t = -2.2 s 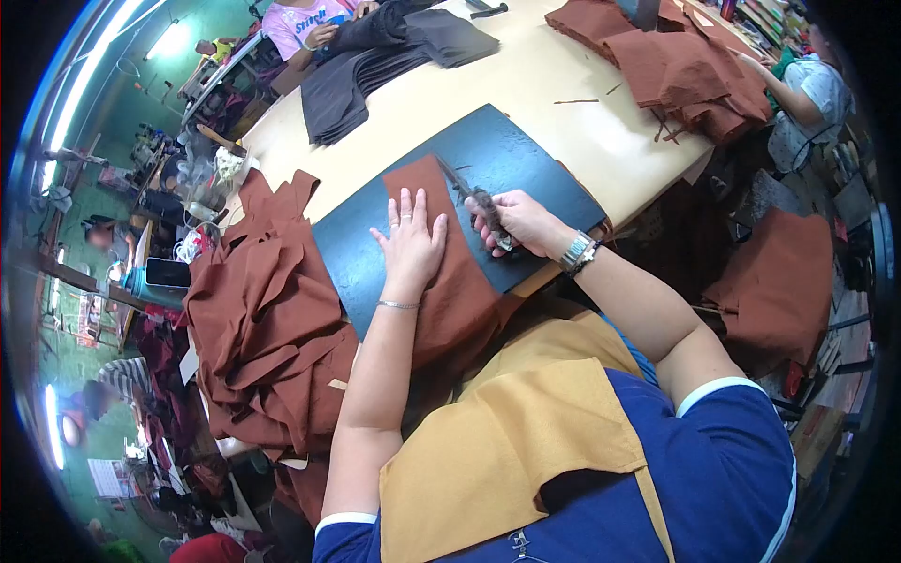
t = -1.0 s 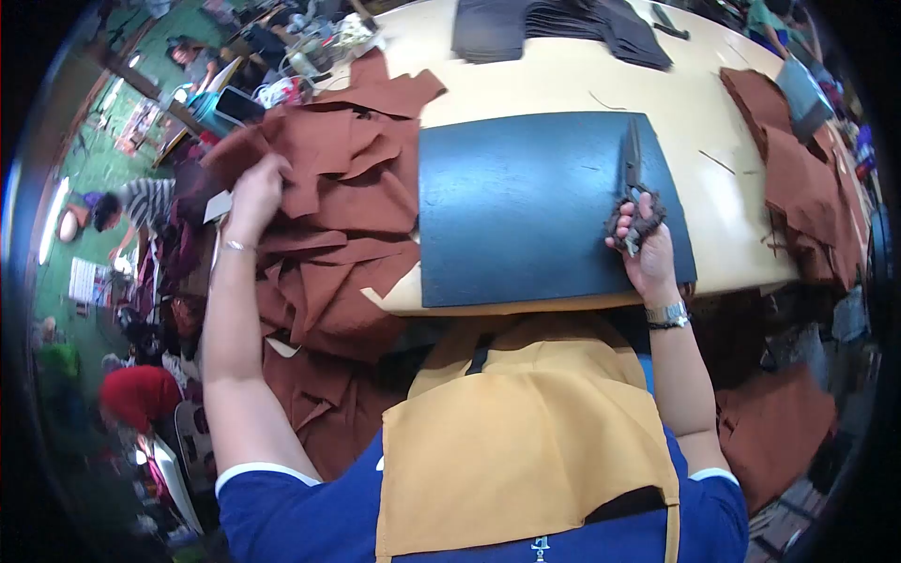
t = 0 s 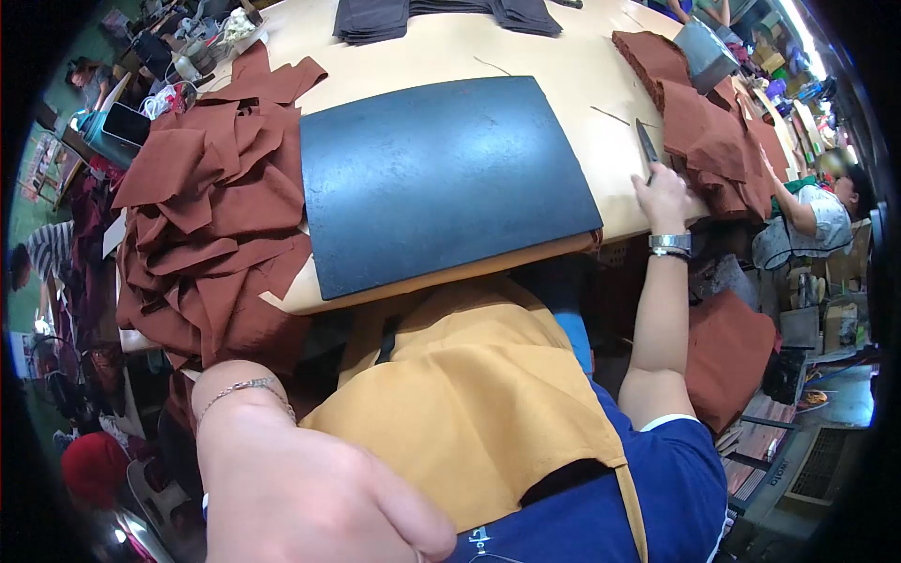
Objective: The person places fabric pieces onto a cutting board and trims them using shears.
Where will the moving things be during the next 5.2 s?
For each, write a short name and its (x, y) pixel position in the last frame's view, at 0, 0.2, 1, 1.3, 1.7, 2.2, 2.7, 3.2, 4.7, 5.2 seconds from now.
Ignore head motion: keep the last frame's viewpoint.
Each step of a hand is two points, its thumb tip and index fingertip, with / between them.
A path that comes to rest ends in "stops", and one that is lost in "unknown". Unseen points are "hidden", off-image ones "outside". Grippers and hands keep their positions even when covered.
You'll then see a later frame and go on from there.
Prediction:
large metal shears with wrapped handles: (652, 158) (658, 180) stops
rust-brown fabric piece: hidden hidden (806, 327) (752, 328) (733, 336) (709, 333) (734, 150) (448, 126) (409, 132) (419, 126)
left hand: outside outside (766, 412)/(755, 384) (706, 562)/(752, 491) outside/(723, 523) (412, 301)/(357, 211) (351, 143)/(357, 126) (410, 172)/(389, 136) (386, 146)/(357, 101) (418, 158)/(386, 118)
right hand: (638, 177)/(657, 173) (520, 175)/(533, 141) (669, 311)/(685, 313) (674, 357)/(687, 358) (707, 331)/(709, 343) (701, 347)/(707, 352) (701, 118)/(689, 107) (449, 225)/(451, 238) (533, 146)/(534, 145) (465, 96)/(463, 97)

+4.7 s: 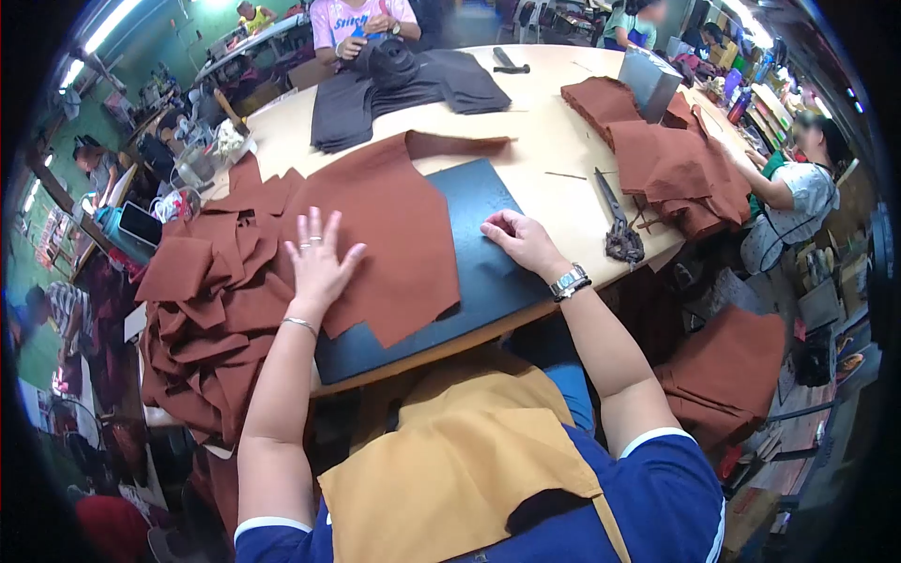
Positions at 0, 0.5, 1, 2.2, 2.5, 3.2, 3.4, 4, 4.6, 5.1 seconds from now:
large metal shears with wrapped handles: (619, 224) (619, 224) (619, 224) (615, 219) (595, 261) (531, 316) (530, 316) (491, 277) (483, 268) (483, 265)
rust-brown fabric piece: (383, 232) (384, 229) (385, 219) (325, 217) (330, 228) (326, 226) (340, 230) (349, 243) (344, 249) (340, 255)
left hand: (362, 250)/(333, 213) (388, 257)/(358, 224) (375, 245)/(353, 212) (408, 255)/(401, 216) (470, 247)/(487, 230) (438, 266)/(459, 245) (451, 253)/(453, 224) (462, 274)/(454, 240) unknown
right hand: (485, 229)/(489, 226) (418, 196)/(421, 195) (538, 213)/(536, 208) (620, 222)/(615, 228) (607, 280)/(599, 283) (569, 327)/(547, 358) (565, 325)/(539, 358) (508, 278)/(491, 304) (496, 268)/(485, 296) (492, 261)/(485, 286)

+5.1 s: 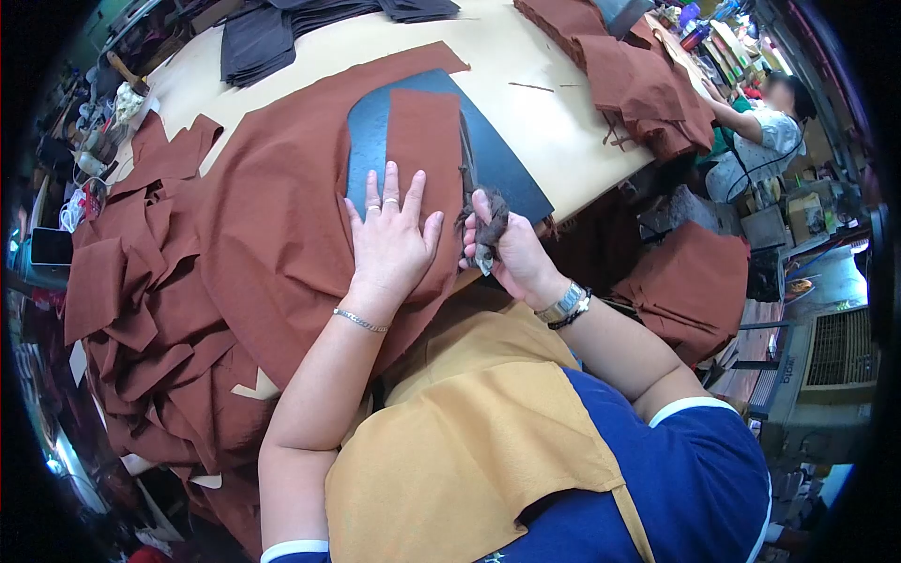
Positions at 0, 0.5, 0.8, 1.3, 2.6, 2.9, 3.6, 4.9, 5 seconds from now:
large metal shears with wrapped handles: (473, 197) (476, 184) (478, 187) (476, 181) (472, 177) (470, 161) (499, 114) (572, 238) (570, 251)
rust-brown fabric piece: (279, 211) (279, 208) (278, 207) (286, 207) (277, 204) (279, 200) (297, 183) (294, 162) (294, 170)
right hand: (482, 191)/(472, 221) (484, 177)/(474, 207) (489, 178)/(474, 215) (477, 181)/(470, 210) (477, 170)/(467, 203) (472, 153)/(464, 185) (487, 123)/(482, 139) (594, 267)/(595, 278) (590, 275)/(594, 283)

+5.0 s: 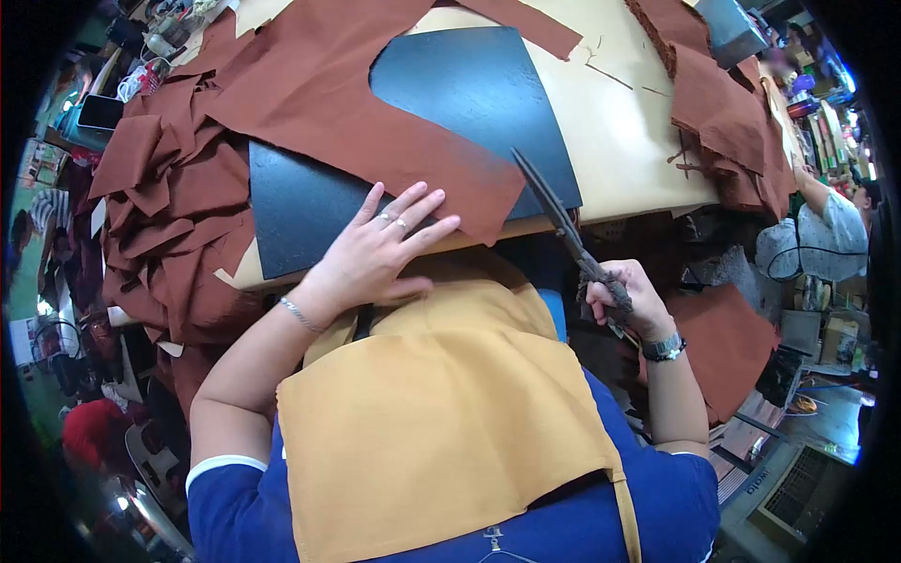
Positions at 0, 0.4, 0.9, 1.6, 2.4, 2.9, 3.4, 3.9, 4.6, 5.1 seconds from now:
large metal shears with wrapped handles: (580, 253) (609, 265) (583, 243) (568, 235) (535, 218) (523, 238) (527, 230) (521, 237) (523, 245) (526, 237)
rust-brown fabric piece: (313, 84) (328, 80) (329, 82) (330, 71) (345, 49) (347, 40) (348, 44) (342, 54) (351, 37) (374, 22)
left hand: (424, 284)/(449, 218) (447, 228)/(460, 195) (448, 234)/(473, 201) (476, 242)/(481, 171) (497, 183)/(495, 124) (473, 132)/(472, 95) (483, 166)/(493, 122) (483, 165)/(489, 120) (485, 168)/(491, 122) (488, 176)/(495, 128)
right hand: (590, 288)/(593, 298) (649, 303)/(639, 314) (618, 273)/(611, 285) (605, 270)/(590, 286) (556, 236)/(525, 267) (551, 265)/(523, 293) (529, 247)/(516, 277) (511, 260)/(504, 279) (513, 274)/(507, 291) (521, 261)/(512, 283)

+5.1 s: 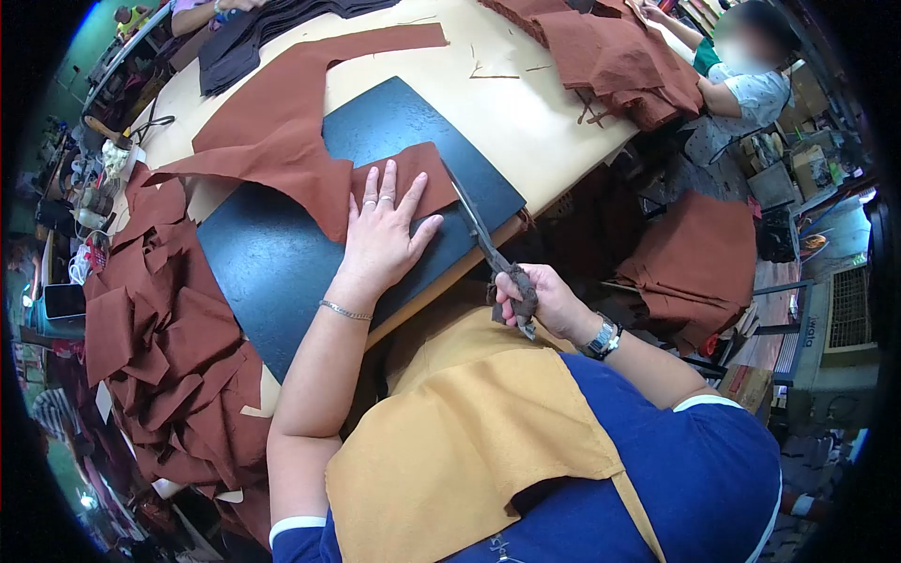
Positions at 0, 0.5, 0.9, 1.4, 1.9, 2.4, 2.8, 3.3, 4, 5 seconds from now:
large metal shears with wrapped handles: (493, 255) (495, 250) (496, 246) (495, 240) (492, 228) (496, 228) (493, 228) (496, 240) (472, 276) (469, 277)
rust-brown fabric piece: (279, 129) (283, 128) (286, 126) (291, 124) (290, 119) (270, 158) (237, 168) (207, 213) (222, 230) (221, 223)
right hand: (499, 276)/(501, 298) (502, 267)/(503, 292) (500, 263)/(504, 289) (495, 252)/(497, 277) (496, 247)/(492, 262) (506, 248)/(502, 266) (505, 253)/(504, 267) (516, 258)/(519, 275) (519, 288)/(526, 298) (507, 296)/(519, 302)

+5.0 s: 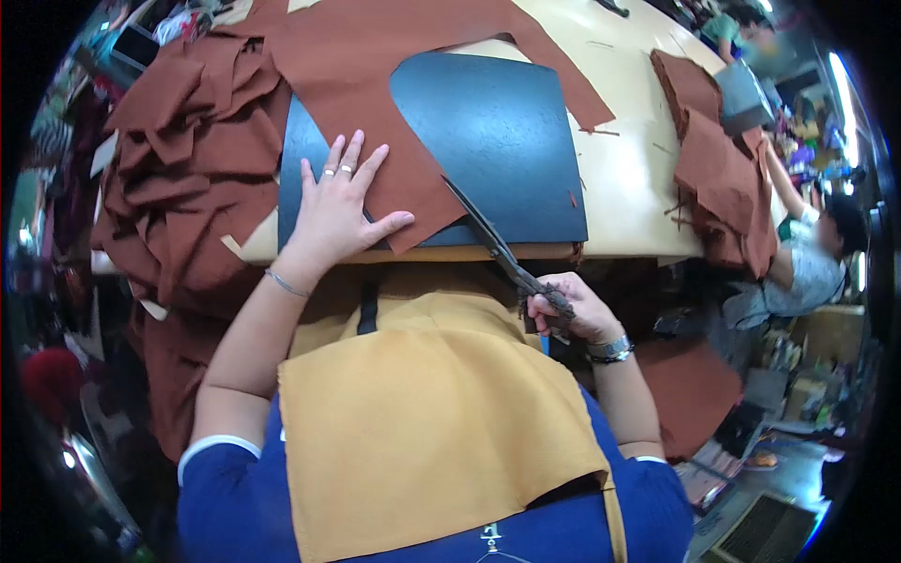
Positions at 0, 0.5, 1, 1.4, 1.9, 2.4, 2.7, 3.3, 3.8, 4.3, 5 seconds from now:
large metal shears with wrapped handles: (511, 263) (504, 258) (497, 253) (493, 250) (493, 252) (492, 249) (492, 251) (489, 248) (483, 247) (478, 243) (472, 236)
rust-brown fabric piece: (341, 68) (360, 54) (361, 58) (362, 60) (375, 50) (376, 58) (378, 64) (380, 74) (377, 86) (379, 74) (380, 78)
right hand: (531, 300)/(535, 313) (518, 294)/(521, 307) (506, 281)/(508, 294) (500, 276)/(503, 292) (499, 279)/(503, 295) (498, 273)/(503, 292) (494, 273)/(498, 290) (492, 275)/(499, 291) (488, 272)/(487, 287) (485, 267)/(489, 287) (479, 259)/(486, 282)

